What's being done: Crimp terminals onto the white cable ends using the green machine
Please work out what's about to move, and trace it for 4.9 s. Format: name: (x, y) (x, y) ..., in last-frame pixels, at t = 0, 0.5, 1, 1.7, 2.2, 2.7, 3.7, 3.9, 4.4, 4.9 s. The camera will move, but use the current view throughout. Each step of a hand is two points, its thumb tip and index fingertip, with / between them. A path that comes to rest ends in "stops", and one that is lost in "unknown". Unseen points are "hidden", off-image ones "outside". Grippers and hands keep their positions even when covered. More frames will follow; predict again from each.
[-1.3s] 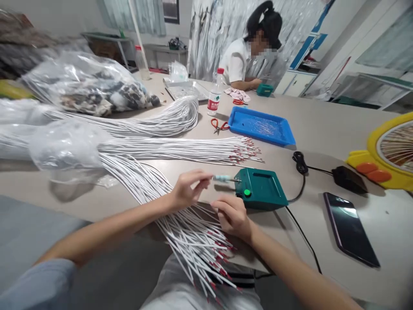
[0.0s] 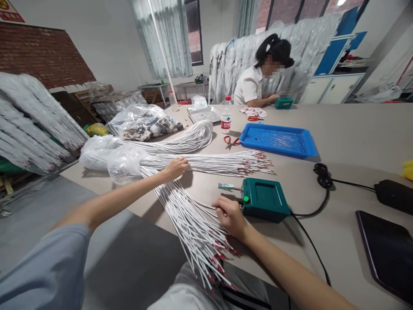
white cable with red tip: hidden hidden (214, 208) (217, 197) stops
left hand: (186, 167)/(187, 170) (188, 165)/(188, 166) (207, 203)/(208, 208) (216, 196)/(216, 201) (217, 197)/(216, 204) (216, 196)/(217, 199) (218, 198)/(215, 202) (218, 198)/(217, 202) (217, 197)/(216, 201) (218, 199)/(217, 205)
right hand: (218, 207)/(212, 209) (217, 214)/(210, 215) (217, 209)/(211, 212) (218, 196)/(216, 194) (216, 197)/(214, 197) (222, 196)/(222, 187) (218, 195)/(216, 188) (218, 196)/(217, 190) (222, 192)/(219, 192) (217, 193)/(218, 198)

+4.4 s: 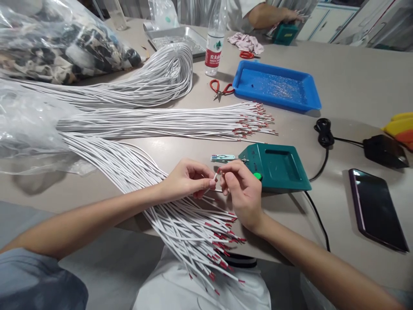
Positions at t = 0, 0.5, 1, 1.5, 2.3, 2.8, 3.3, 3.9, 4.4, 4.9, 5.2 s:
white cable with red tip: (214, 177) (215, 181) (212, 177) (213, 179) (213, 177) (215, 180) (214, 178) (214, 178) (215, 179) (213, 187) (199, 179)
left hand: (220, 183)/(215, 186) (222, 187)/(216, 190) (220, 181)/(210, 186) (219, 183)/(211, 187) (222, 182)/(212, 187) (220, 180)/(214, 190) (220, 181)/(212, 191) (220, 177)/(214, 188) (222, 180)/(214, 189) (206, 184)/(212, 182) (215, 170)/(215, 176)
right hand: (226, 173)/(220, 172) (219, 176)/(220, 184) (222, 176)/(222, 169) (216, 178)/(214, 166) (219, 179)/(218, 175) (220, 176)/(222, 179) (220, 178)/(216, 171) (222, 175)/(223, 180) (220, 177)/(219, 180) (211, 187)/(213, 197) (229, 183)/(223, 171)

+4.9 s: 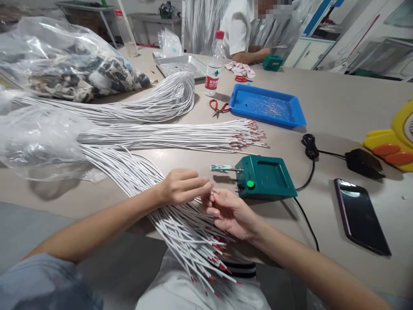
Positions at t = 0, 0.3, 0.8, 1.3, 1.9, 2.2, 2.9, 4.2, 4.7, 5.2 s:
white cable with red tip: (212, 192) (200, 186) (202, 198) (200, 198) (200, 172) (200, 174) (198, 183) (189, 187) (189, 189) (194, 188)
mint green machine clip: (221, 168) (221, 168) (221, 168) (221, 168) (221, 168) (220, 168) (216, 171) (213, 172) (210, 172) (219, 169)
left hand: (206, 190)/(210, 189) (213, 178)/(213, 183) (213, 189)/(211, 194) (212, 189)/(211, 192) (205, 171)/(208, 172) (208, 174)/(212, 160) (209, 176)/(210, 166) (206, 175)/(210, 168) (206, 177)/(210, 168) (209, 178)/(211, 167)
right hand: (211, 192)/(212, 200) (225, 189)/(220, 178) (221, 188)/(214, 182) (221, 187)/(213, 185) (220, 180)/(218, 183) (225, 173)/(228, 170) (221, 172)/(216, 162) (214, 171)/(210, 166) (215, 171)/(217, 175) (225, 174)/(229, 170)

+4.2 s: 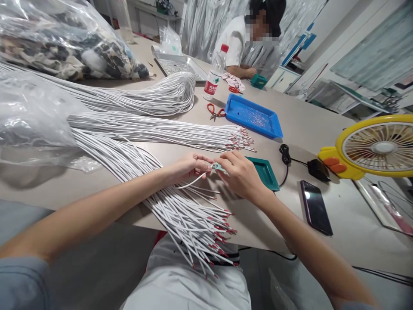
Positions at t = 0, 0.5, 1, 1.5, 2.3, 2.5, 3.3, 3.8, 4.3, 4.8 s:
white cable with red tip: (195, 181) (195, 182) (198, 182) (197, 183) (200, 179) (201, 178) (199, 183) (197, 184) (203, 178) (216, 180)
left hand: (213, 170)/(214, 164) (214, 171)/(214, 165) (213, 173)/(214, 164) (210, 174)/(211, 166) (211, 170)/(213, 162) (213, 170)/(213, 162) (213, 174)/(212, 167) (209, 174)/(211, 168) (216, 171)/(216, 163) (220, 180)/(214, 170)
right hand: (218, 168)/(214, 163) (220, 167)/(220, 171) (224, 171)/(227, 168) (225, 171)/(226, 173) (237, 163)/(233, 157) (228, 172)/(228, 162) (227, 172)/(228, 174) (233, 162)/(229, 157) (226, 170)/(223, 161) (219, 178)/(219, 168)

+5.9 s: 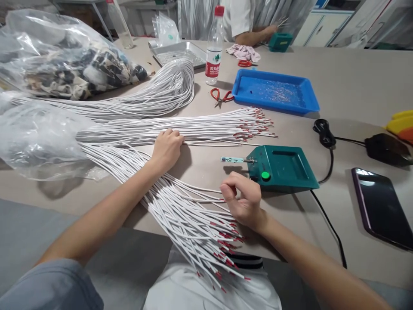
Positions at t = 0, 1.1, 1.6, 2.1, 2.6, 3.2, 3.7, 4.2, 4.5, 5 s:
white cable with red tip: hidden (220, 175) (215, 182) (211, 189) (213, 186) (217, 181) (215, 177) (206, 182) stops
left hand: (178, 139)/(181, 143) (221, 181)/(218, 183) (223, 183)/(218, 186) (220, 186)/(214, 190) (222, 188)/(216, 188) (220, 186)/(213, 188) (219, 176)/(215, 180) stops
right hand: (223, 187)/(225, 195) (223, 172)/(222, 180) (219, 176)/(221, 162) (219, 180)/(217, 170) (220, 181)/(222, 175) (224, 175)/(222, 179) (222, 175)/(222, 180) (227, 172)/(224, 161) (225, 173)/(219, 164) (229, 175)/(217, 166)

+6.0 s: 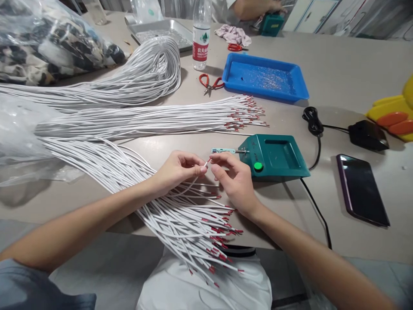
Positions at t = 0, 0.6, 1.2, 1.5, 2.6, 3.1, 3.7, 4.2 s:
white cable with red tip: (196, 179) (195, 184) (191, 185) (190, 183) (190, 187) (193, 185) (191, 173) (184, 180)
left hand: (210, 172)/(206, 172) (209, 173)/(206, 180) (208, 168)/(206, 176) (208, 166)/(204, 174) (209, 172)/(205, 180) (211, 174)/(207, 183) (206, 163)/(202, 169) (203, 163)/(202, 166)
right hand: (211, 165)/(208, 160) (210, 168)/(209, 172) (212, 169)/(207, 155) (213, 169)/(206, 157) (209, 166)/(209, 172) (210, 168)/(212, 175) (212, 171)/(211, 180) (211, 160)/(202, 153)

